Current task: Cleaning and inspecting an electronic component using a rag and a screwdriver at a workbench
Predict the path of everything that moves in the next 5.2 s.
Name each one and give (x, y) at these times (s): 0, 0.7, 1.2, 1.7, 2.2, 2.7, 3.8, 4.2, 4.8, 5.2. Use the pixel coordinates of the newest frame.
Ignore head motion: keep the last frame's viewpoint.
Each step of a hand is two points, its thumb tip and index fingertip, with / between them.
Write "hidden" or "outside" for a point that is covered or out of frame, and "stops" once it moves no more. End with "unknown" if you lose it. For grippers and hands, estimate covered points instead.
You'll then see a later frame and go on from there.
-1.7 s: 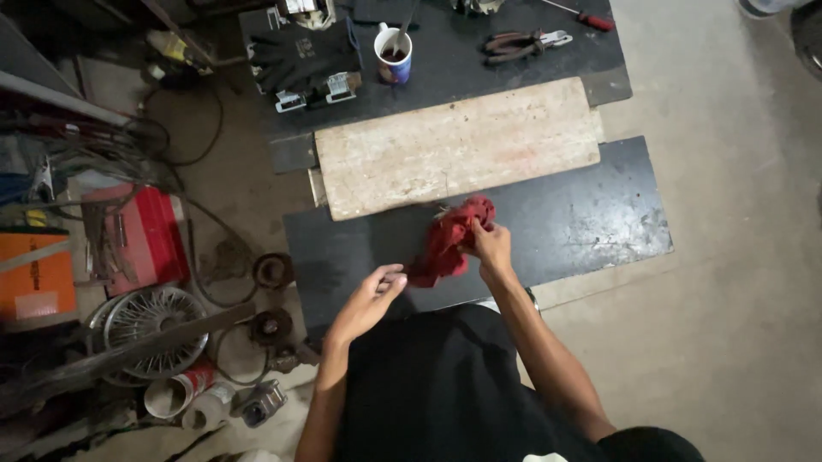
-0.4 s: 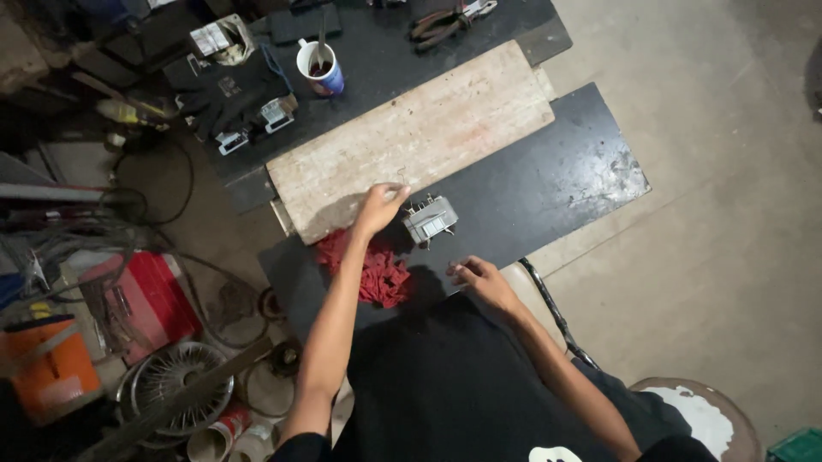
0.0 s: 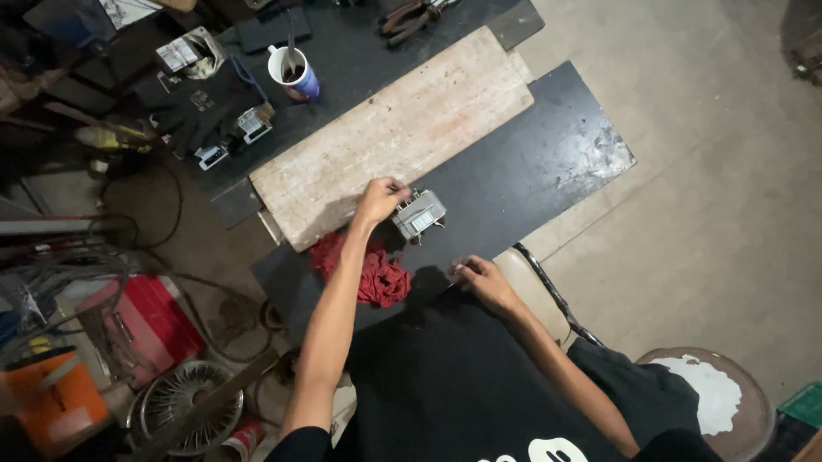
left hand: (415, 192)/(408, 188) (398, 192)/(394, 188) (387, 198)/(385, 195) (368, 198)/(374, 208) (386, 253)/(387, 249) (401, 266)/(400, 261) (400, 247)/(390, 245) (407, 252)/(409, 251) (399, 259)/(389, 249) (391, 236)/(390, 234)
right hand: (455, 266)/(453, 266) (453, 267)/(452, 267) (451, 265)/(449, 266) (432, 218)/(431, 248) (409, 219)/(422, 227) (422, 221)/(430, 221) (458, 243)/(461, 245) stops

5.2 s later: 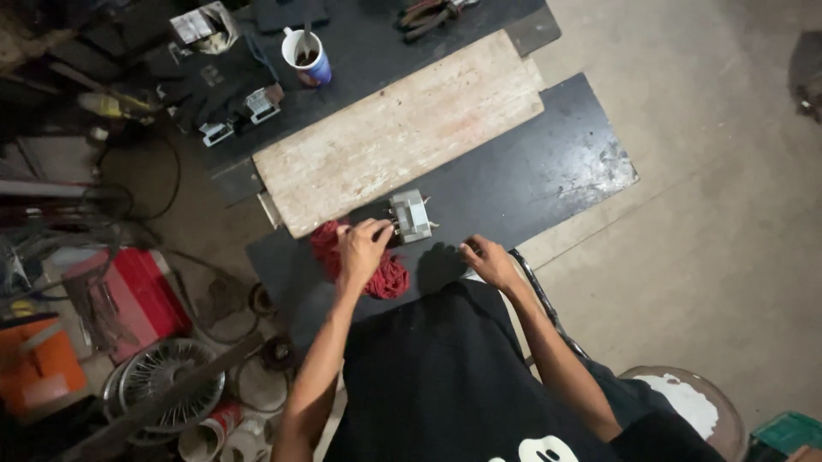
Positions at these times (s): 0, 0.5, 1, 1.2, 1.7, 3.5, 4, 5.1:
red-handled screwdriver: outside outside outside outside outside (559, 2) (487, 260) (476, 281)
left hand: (392, 226)/(391, 224) (391, 241)/(391, 238) (391, 235)/(390, 231) (394, 236)/(393, 233) (391, 240)/(393, 235) (352, 214)/(355, 225) (337, 242)/(346, 247) (366, 252)/(358, 249)
right hand: (459, 246)/(462, 248) (460, 239)/(461, 240) (458, 241)/(460, 243) (453, 242)/(457, 244) (457, 238)/(460, 239) (526, 95)/(535, 92) (480, 292)/(478, 280) (458, 304)/(458, 289)

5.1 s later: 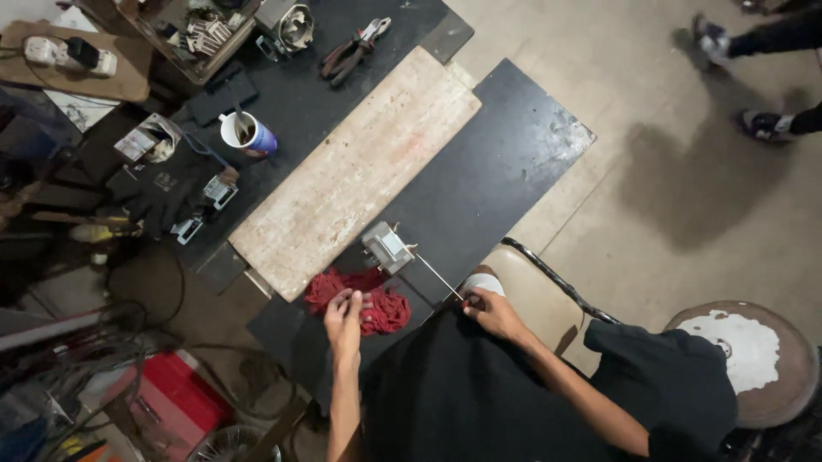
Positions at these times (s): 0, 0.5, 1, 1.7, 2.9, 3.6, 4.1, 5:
red-handled screwdriver: (452, 290) (418, 312) (406, 301) (424, 279) (429, 249) (418, 239) (491, 208) (460, 213)
left hand: (359, 292)/(352, 291) (409, 270)/(379, 222) (407, 271)/(384, 227) (398, 272)/(378, 243) (410, 268)/(379, 228) (411, 267)/(377, 229) (400, 281)/(363, 251) (340, 300)/(337, 295)
right hand: (461, 311)/(457, 297) (418, 326)/(417, 303) (403, 311)/(403, 295) (433, 295)/(431, 283) (447, 266)/(446, 263) (436, 248)/(444, 249) (493, 201)/(493, 200) (405, 298)/(409, 300)

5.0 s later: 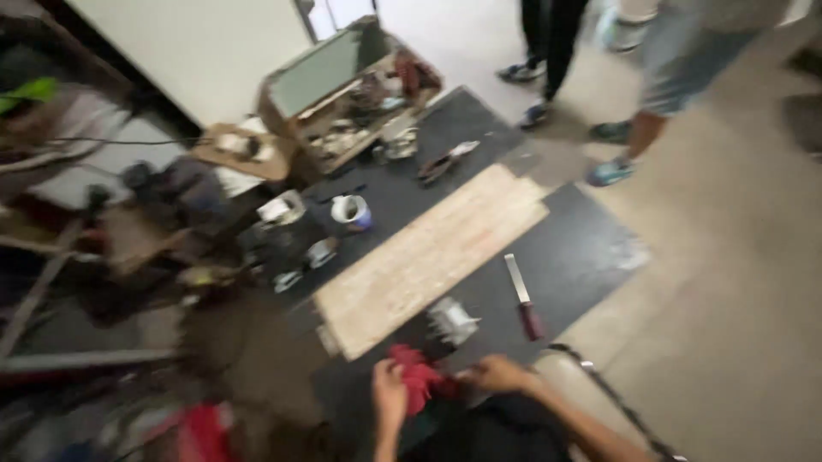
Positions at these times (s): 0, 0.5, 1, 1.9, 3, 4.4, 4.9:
red rag: (416, 377) (387, 339) (392, 339) (375, 385) stops
gray metal motor stator with copper windings: (451, 322) (451, 322) (451, 322) (451, 322) (447, 339) (452, 334) (456, 328)
right hand: (462, 379)/(465, 383) (380, 324)/(378, 347) (390, 332)/(380, 348) (509, 305)/(500, 308) (509, 295)/(503, 297) (468, 321)/(471, 317) (477, 320)/(480, 314)

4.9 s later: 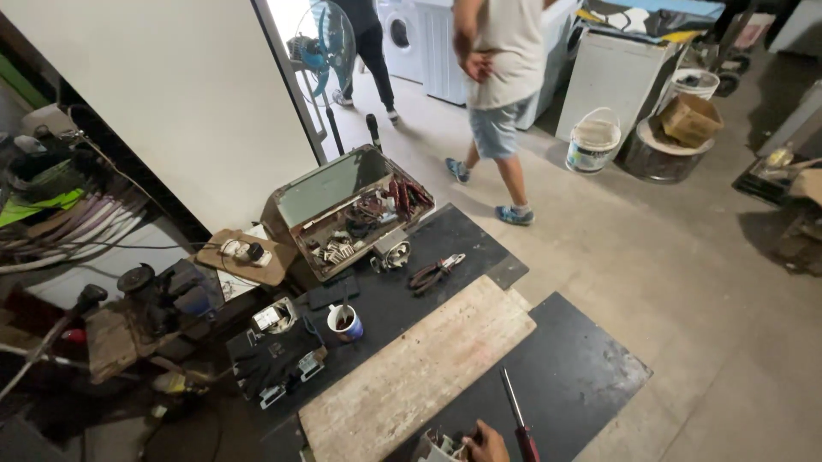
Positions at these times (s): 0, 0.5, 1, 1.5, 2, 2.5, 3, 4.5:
red rag: outside outside outside outside outside outside (424, 451) outside
right hand: (463, 439)/(466, 432) (461, 444)/(470, 442) (443, 433)/(451, 432) (475, 446)/(477, 426) outside/(482, 447) outside (416, 440)/(420, 427) outside

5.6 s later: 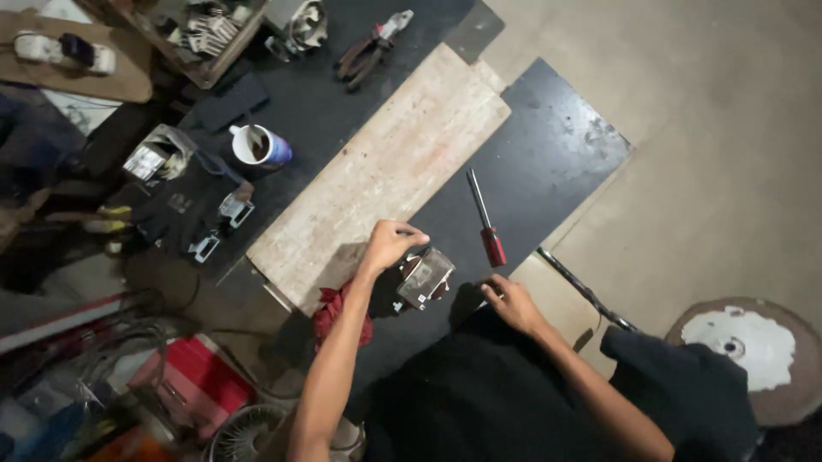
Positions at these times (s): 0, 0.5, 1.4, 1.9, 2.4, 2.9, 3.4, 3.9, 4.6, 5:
red rag: (334, 318) (334, 318) (334, 318) (334, 318) (334, 318) (334, 318) (334, 318) (334, 318) (402, 247) (431, 235)
left hand: (424, 241)/(419, 236) (411, 243)/(409, 238) (427, 247)/(423, 245) (421, 242)/(420, 244) (417, 239)/(416, 239) (406, 254)/(409, 255) (413, 240)/(411, 239) (367, 261)/(353, 256) (400, 243)/(385, 234) (432, 229)/(432, 233)
right hand: (482, 289)/(482, 289) (476, 289)/(477, 288) (487, 288)/(487, 289) (492, 285)/(491, 285) (498, 291)/(495, 288) (501, 293)/(496, 288) (507, 294)/(502, 288) (508, 292)/(503, 287) (494, 285)/(491, 283) (495, 278)/(491, 276)

